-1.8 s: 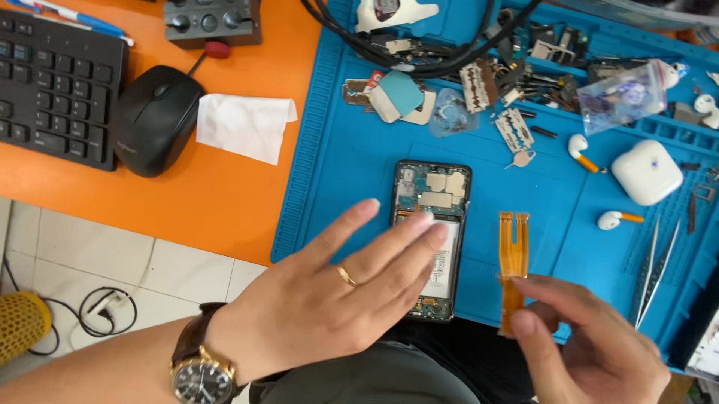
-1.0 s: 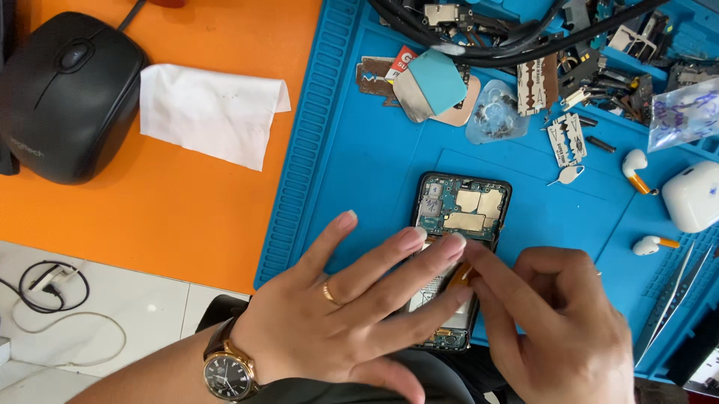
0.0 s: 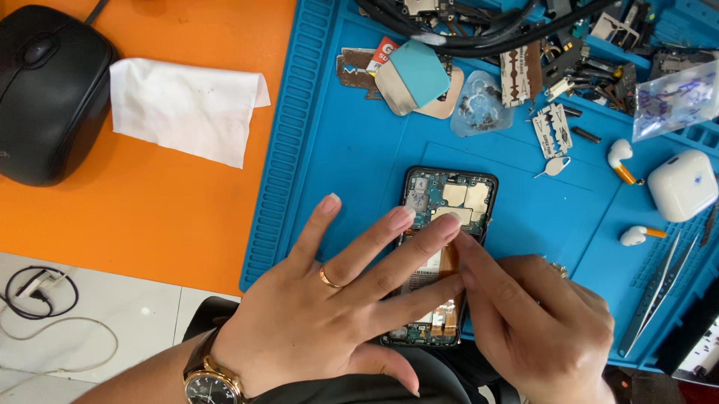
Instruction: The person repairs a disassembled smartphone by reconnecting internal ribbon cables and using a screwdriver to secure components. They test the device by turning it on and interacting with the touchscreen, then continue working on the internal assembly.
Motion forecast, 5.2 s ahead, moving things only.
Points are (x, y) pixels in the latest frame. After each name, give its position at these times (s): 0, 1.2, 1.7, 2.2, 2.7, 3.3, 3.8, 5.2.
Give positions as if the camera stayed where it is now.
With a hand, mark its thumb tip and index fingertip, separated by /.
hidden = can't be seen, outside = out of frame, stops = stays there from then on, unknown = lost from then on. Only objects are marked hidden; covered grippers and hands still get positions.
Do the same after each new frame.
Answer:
orange ribbon cable: (448, 281) (447, 281) (454, 277) (463, 280) (473, 281) (470, 283) (470, 293) (465, 294)
left hand: (434, 398)/(470, 277) (426, 318)/(449, 275) (429, 315)/(454, 276) outside/(472, 267) (485, 381)/(482, 235) (480, 387)/(479, 234) (476, 392)/(497, 239) (430, 327)/(448, 313)
right hand: (474, 277)/(467, 247) (460, 263)/(467, 243) (472, 258)/(474, 245) (477, 265)/(482, 247) (468, 262)/(482, 243) (475, 262)/(483, 244) (487, 263)/(482, 241) outside/(473, 360)

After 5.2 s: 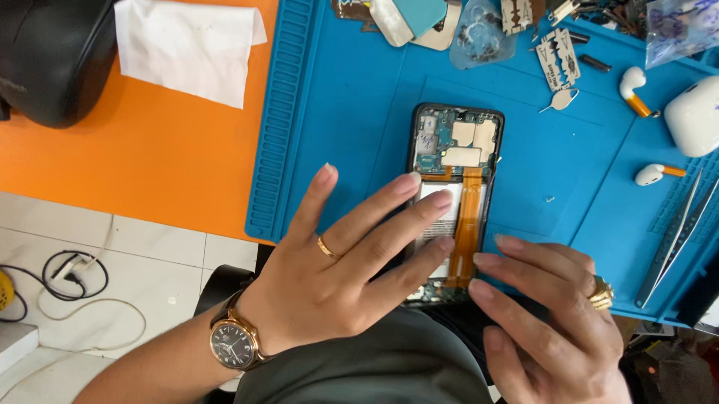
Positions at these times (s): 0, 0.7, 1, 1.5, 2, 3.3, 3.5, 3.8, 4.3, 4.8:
black Samsung smartphone: (449, 204) (494, 218) (494, 224) (489, 228) (488, 229) (460, 232) (448, 226) (446, 226) stops
orange ribbon cable: (467, 227) (505, 217) (505, 219) (507, 220) (506, 219) (485, 239) (473, 236) stops
left hand: (433, 260)/(451, 246) (467, 242)/(487, 223) (468, 273)/(482, 236) (465, 257)/(477, 248) (479, 296)/(484, 247) (475, 319)/(468, 330) (455, 314)/(458, 322) (454, 324)/(453, 322) (456, 316)/(450, 316) (464, 316)/(466, 310)
right hand: (493, 334)/(477, 294) (509, 359)/(534, 279) (518, 356)/(538, 281) (507, 369)/(535, 284) (550, 349)/(531, 285) (505, 357)/(503, 325) (480, 352)/(473, 320) (476, 347)/(467, 319) (473, 344)/(461, 322) (486, 353)/(473, 328)

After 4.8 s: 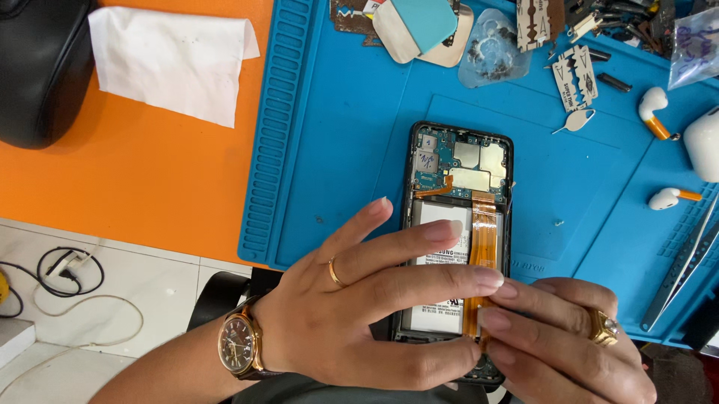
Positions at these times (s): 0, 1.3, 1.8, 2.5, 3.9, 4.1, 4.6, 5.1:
black Samsung smartphone: (454, 251) (437, 239) (437, 239) (437, 239) (437, 239) (437, 239) (437, 239) (432, 253)
orange ribbon cable: (481, 263) (446, 269) (446, 269) (446, 269) (446, 269) (446, 269) (446, 269) (443, 261)
left hand: (477, 350)/(482, 349) (434, 350)/(433, 214) (428, 338)/(428, 220) (424, 336)/(416, 227) (421, 340)/(414, 226) (423, 338)/(414, 226) (437, 341)/(420, 226) (389, 337)/(378, 334)
right hand: (497, 383)/(484, 356) (455, 236)/(457, 230) (452, 237)/(447, 222) (441, 251)/(446, 229) (434, 255)/(437, 232) (433, 254)/(435, 232) (436, 257)/(435, 226) (451, 354)/(418, 302)

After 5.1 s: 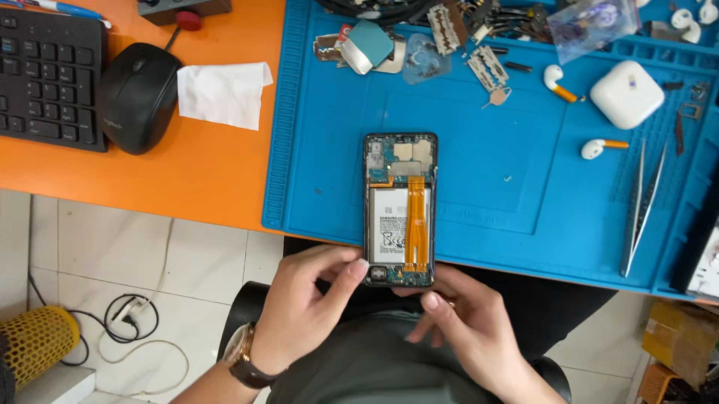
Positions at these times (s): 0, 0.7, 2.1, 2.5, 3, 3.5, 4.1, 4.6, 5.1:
black Samsung smartphone: (400, 210) (408, 230) (452, 239) (453, 251) (465, 251) (381, 199) (370, 176) (372, 172) (359, 173)
orange ribbon cable: (417, 224) hidden (439, 265) (448, 275) (441, 275) hidden hidden hidden hidden
metal tweezers: (641, 210) (641, 210) (641, 210) (641, 210) (641, 210) (641, 210) (641, 210) (641, 210) (646, 187)
left hand: (366, 270)/(364, 282) (421, 323)/(448, 176) (402, 225)/(426, 186) (415, 229)/(437, 203) (463, 277)/(492, 262) (321, 218)/(397, 161) (310, 181)/(408, 146) (316, 177)/(420, 159) (313, 174)/(406, 153)
right hand: (426, 297)/(406, 269) (414, 353)/(440, 314) (622, 277)/(569, 196) (492, 249)/(518, 214) (584, 256)/(535, 200) (568, 244)/(511, 197) (525, 218)/(498, 191) (498, 225)/(484, 207) (623, 219)/(646, 233)

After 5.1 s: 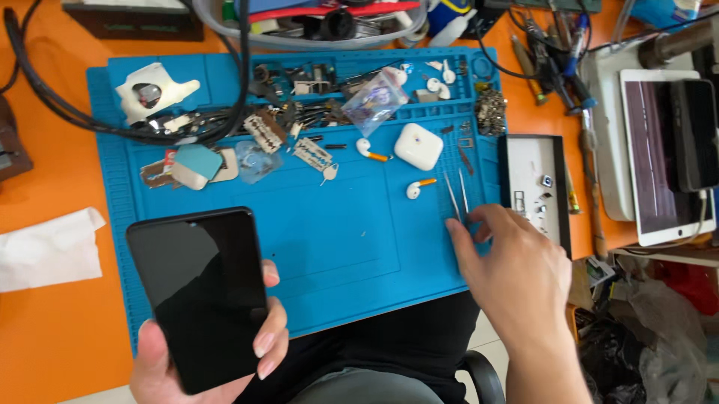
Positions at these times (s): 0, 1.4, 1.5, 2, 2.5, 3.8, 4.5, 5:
black Samsung smartphone: (202, 301) (201, 290) (199, 292) (204, 303) (222, 264) (228, 298) (219, 281) hidden
metal tweezers: (458, 202) (590, 188) (586, 187) (568, 167) stops
left hand: (147, 328)/(254, 253) (156, 315)/(253, 272) (162, 321)/(242, 255) (140, 339)/(243, 266) (145, 305)/(257, 217) (164, 336)/(255, 253) (162, 310)/(239, 256) unknown
right hand: (455, 230)/(474, 233) (604, 246)/(611, 237) (599, 249)/(599, 240) (586, 202)/(576, 202) (385, 250)/(384, 238) (375, 259)/(369, 252) (398, 265)/(392, 255) (583, 192)/(572, 172)

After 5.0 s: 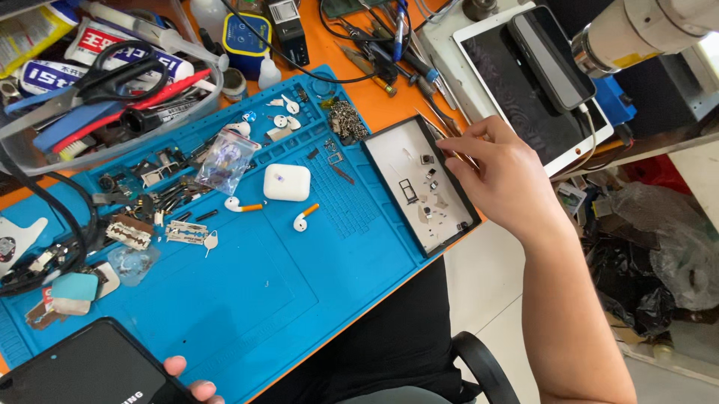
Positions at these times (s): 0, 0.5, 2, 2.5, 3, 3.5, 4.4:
black tray with small parts: (420, 185) (420, 185) hidden (55, 399) outside stops
right hand: (457, 167)/(442, 153) (464, 173)/(457, 157) unknown

